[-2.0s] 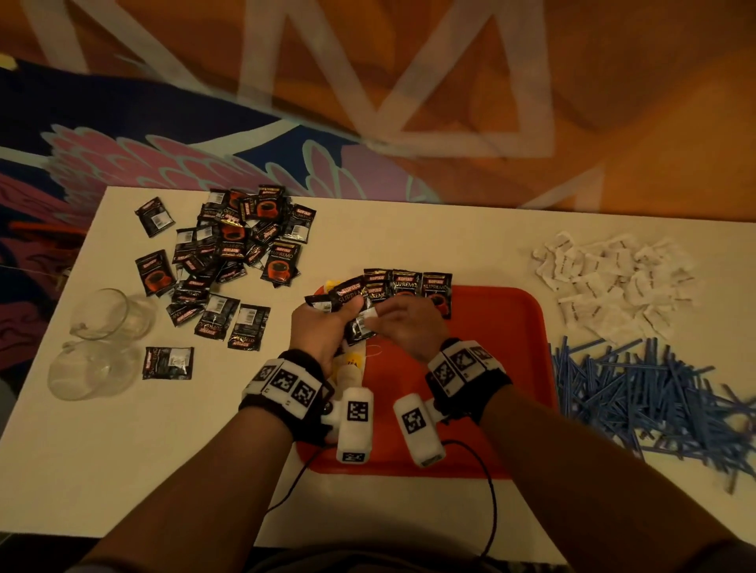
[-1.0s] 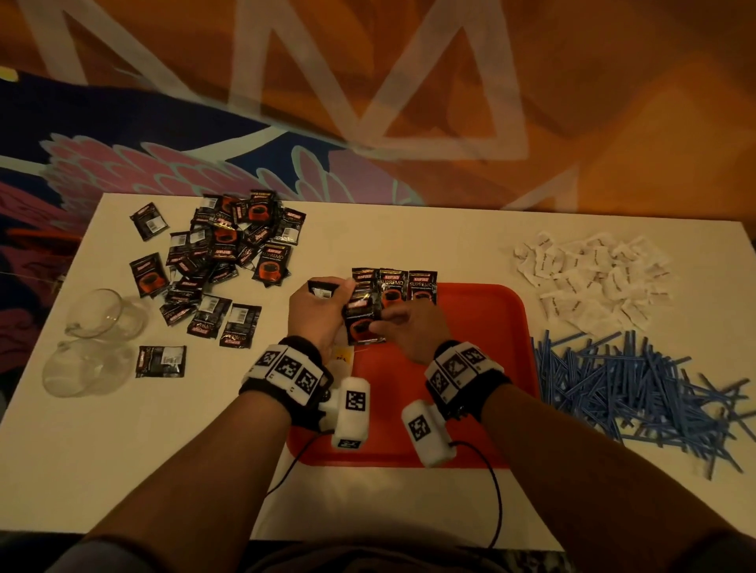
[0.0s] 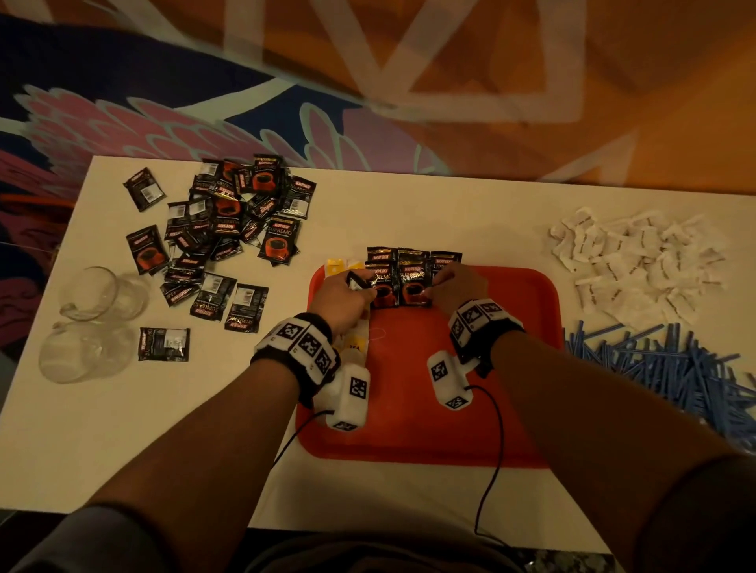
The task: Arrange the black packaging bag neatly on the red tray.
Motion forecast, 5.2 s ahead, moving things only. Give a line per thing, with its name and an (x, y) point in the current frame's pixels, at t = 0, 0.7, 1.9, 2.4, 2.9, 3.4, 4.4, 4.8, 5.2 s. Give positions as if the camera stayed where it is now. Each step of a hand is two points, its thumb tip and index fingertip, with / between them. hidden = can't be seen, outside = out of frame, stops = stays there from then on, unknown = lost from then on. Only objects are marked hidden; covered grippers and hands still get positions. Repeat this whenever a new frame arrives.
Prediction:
black coffee sachet: hidden (378, 305) (420, 297) (418, 306) (452, 292) (447, 286) hidden hidden hidden
black coffee sachet: (358, 281) (360, 270) (381, 269) (372, 270) (328, 300) (318, 305) (422, 286) (413, 294) (399, 307)
left hand: (372, 286)/(374, 270) (380, 272)/(386, 277) (413, 265)/(417, 263) (401, 259)/(399, 260) (349, 286)/(352, 287) (340, 293)/(343, 297) (397, 262)/(399, 269) (401, 288)/(400, 284) (392, 279)/(397, 280)
right hand: (427, 289)/(435, 282) (406, 279)/(411, 284) (428, 299)/(429, 293) (423, 311)/(427, 306) (463, 298)/(465, 295) (454, 292)/(461, 285) (423, 310)/(422, 298) (440, 285)/(440, 265) (410, 321)/(410, 314)

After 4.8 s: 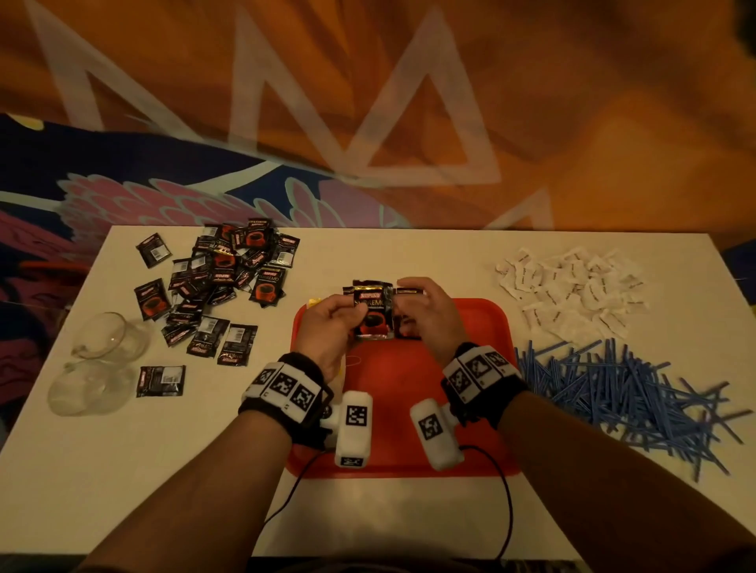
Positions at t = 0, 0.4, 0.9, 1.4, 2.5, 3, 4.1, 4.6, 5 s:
black coffee sachet: (373, 312) (364, 324) (355, 339) (362, 333) (356, 337) stops
bunch of black coffee sachets: (204, 336) (204, 336) (204, 336) (204, 336) (202, 338) (179, 364) (202, 369) (208, 380) (226, 384)
left hand: (364, 309)/(362, 304) (356, 301)/(360, 301) (354, 313)/(351, 316) (290, 344)/(294, 337) (240, 337)/(212, 297) (234, 388)/(234, 364) (213, 366)/(195, 354) (200, 389)/(179, 371) (226, 399)/(224, 392)
right hand: (395, 304)/(394, 289) (374, 336)/(374, 332) (365, 349)/(363, 342) (376, 337)/(380, 333) (380, 352)/(382, 342) (285, 368)/(286, 360) (224, 399)/(237, 380) (225, 395)/(249, 368) (225, 393)/(235, 386)

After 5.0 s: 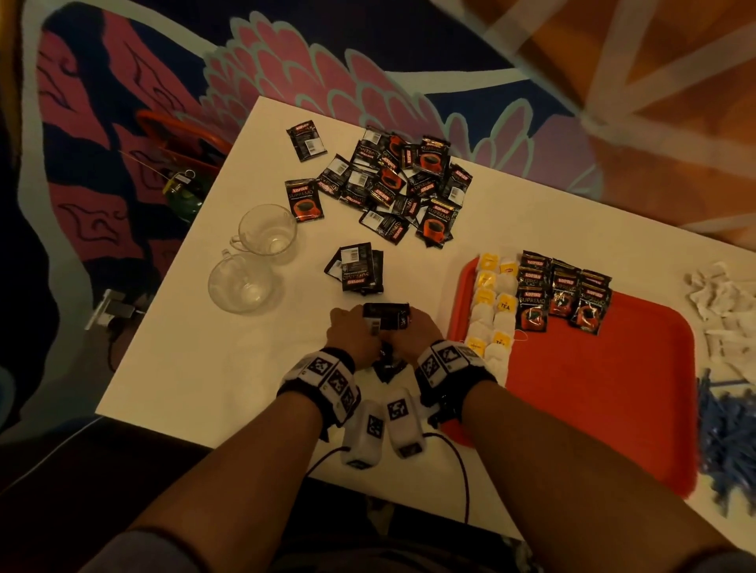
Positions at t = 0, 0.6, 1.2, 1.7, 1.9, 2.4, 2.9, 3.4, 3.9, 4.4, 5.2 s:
bunch of black coffee sachets: (384, 321) (396, 301) (398, 306) (467, 287) (543, 278) outside outside outside outside outside outside
left hand: (376, 336)/(368, 325) (351, 332)/(381, 292) (360, 297)/(348, 278) (426, 235)/(445, 241) (474, 236)/(496, 248) (658, 336)/(677, 303) outside outside outside outside outside
right hand: (381, 330)/(385, 323) (414, 284)/(422, 288) (400, 293)/(405, 283) (432, 259)/(435, 243) (497, 239)/(500, 224) (655, 272)/(663, 242) outside outside outside outside outside

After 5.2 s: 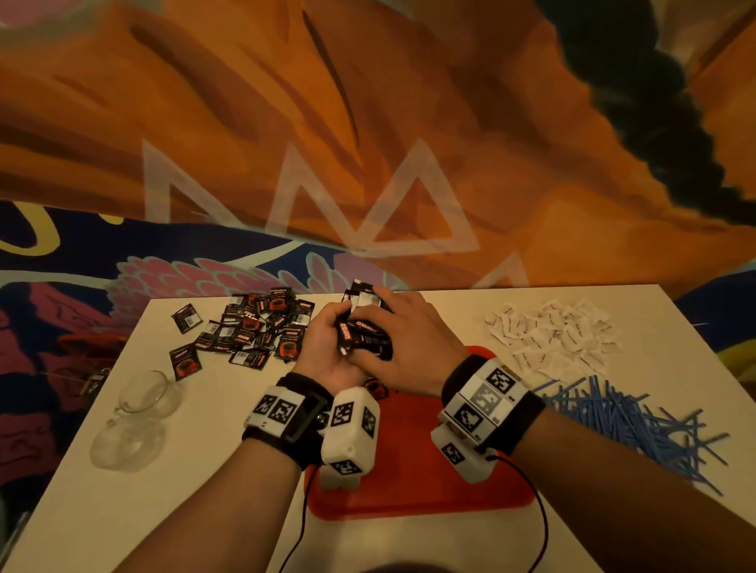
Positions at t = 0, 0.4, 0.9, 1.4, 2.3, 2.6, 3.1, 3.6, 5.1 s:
bunch of black coffee sachets: (363, 325) (368, 330) (367, 312) (372, 341) (352, 309) (305, 290) (358, 308) (368, 330) (379, 311)
black coffee sachet: hidden hidden hidden hidden (376, 351) (392, 330) (369, 292) hidden hidden
left hand: (354, 299)/(387, 299) (360, 291)/(397, 301) (357, 292)/(389, 300) (379, 299)/(407, 314) (358, 281)/(377, 288) (309, 269)/(321, 266) (368, 289)/(389, 293) (373, 320)/(393, 311) (376, 293)/(403, 289)
right hand: (351, 353)/(350, 317) (355, 337)/(357, 310) (365, 332)/(370, 313) (369, 338)/(360, 324) (376, 347)/(386, 332) (402, 340)/(405, 338) (366, 310)/(391, 292) (367, 372)/(336, 301) (361, 348)/(354, 291)

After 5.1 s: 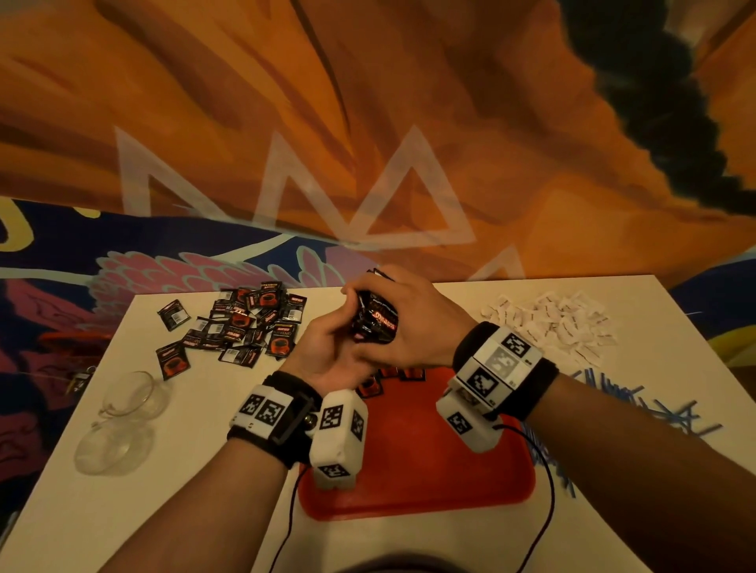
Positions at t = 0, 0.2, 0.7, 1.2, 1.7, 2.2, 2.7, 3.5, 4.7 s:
bunch of black coffee sachets: (373, 313) (371, 317) (373, 325) (375, 326) (362, 335) (348, 333) (343, 332) (305, 385) (323, 391)
black coffee sachet: hidden hidden hidden (381, 308) (404, 302) (383, 339) (379, 343) (395, 370) (390, 363)
left hand: (370, 296)/(398, 289) (369, 316)/(394, 304) (379, 309)/(403, 302) (384, 335)/(404, 326) (380, 334)/(388, 327) (372, 330)/(374, 323) (365, 319)/(365, 317) (319, 366)/(326, 377) (336, 386)/(338, 377)
right hand: (355, 352)/(347, 292) (347, 362)/(347, 306) (355, 367)/(344, 312) (361, 371)/(355, 269) (405, 315)/(411, 307) (411, 347)/(384, 336) (383, 349)/(388, 349) (409, 380)/(410, 376) (373, 379)/(375, 383)

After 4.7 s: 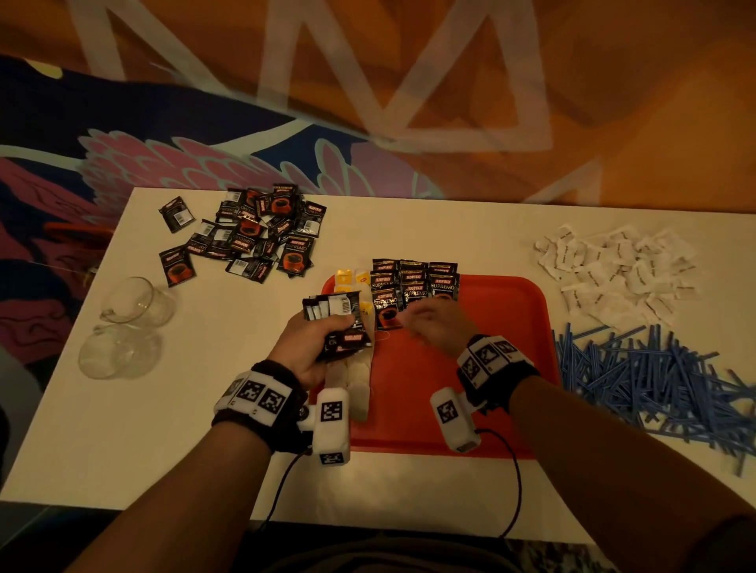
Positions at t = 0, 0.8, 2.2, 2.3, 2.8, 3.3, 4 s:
bunch of black coffee sachets: (337, 324) (373, 295) (377, 309) (377, 309) (374, 303) (386, 322) (357, 311)
black coffee sachet: hidden (424, 314) (454, 295) (453, 295) (446, 290) stops
left hand: (352, 320)/(356, 308) (400, 298)/(397, 280) (393, 321)/(394, 307) (391, 319)/(393, 306) (389, 312)/(390, 293) (409, 312)/(402, 305) (387, 310)/(376, 287)
right hand: (397, 315)/(399, 319) (441, 299)/(426, 280) (458, 311)/(467, 305) (456, 310)/(463, 304) (465, 311)/(463, 304) (422, 316)/(429, 309) (422, 313)/(417, 304)

